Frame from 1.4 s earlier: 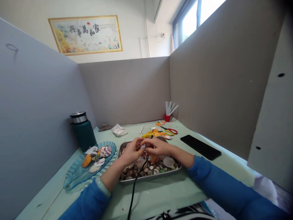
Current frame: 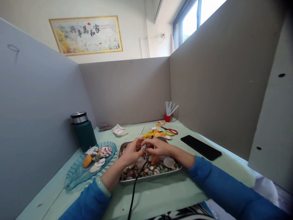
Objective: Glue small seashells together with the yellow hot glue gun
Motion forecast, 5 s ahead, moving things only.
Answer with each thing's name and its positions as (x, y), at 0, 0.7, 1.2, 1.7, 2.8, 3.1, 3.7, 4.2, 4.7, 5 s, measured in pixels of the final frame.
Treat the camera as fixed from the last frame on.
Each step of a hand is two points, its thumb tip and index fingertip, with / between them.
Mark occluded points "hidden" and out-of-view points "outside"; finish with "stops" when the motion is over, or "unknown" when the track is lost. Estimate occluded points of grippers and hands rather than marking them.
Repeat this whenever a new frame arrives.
left hand: (147, 151)/(146, 141) (146, 144)/(143, 141) (145, 144)/(148, 142) (146, 143)/(147, 146) stops
right hand: (149, 151)/(142, 149) (145, 149)/(143, 142) (145, 147)/(143, 141) (145, 145)/(143, 140) (145, 146)/(143, 141) stops

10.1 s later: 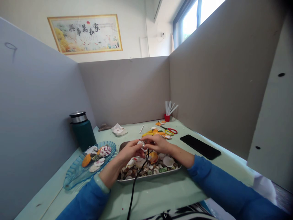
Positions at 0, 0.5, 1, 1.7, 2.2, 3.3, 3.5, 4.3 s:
right hand: (145, 147)/(141, 141) (145, 147)/(140, 140) (145, 146)/(141, 141) (145, 145)/(143, 143) (145, 145)/(143, 142) (146, 145)/(146, 145) (145, 145)/(146, 146) (145, 149)/(140, 141)

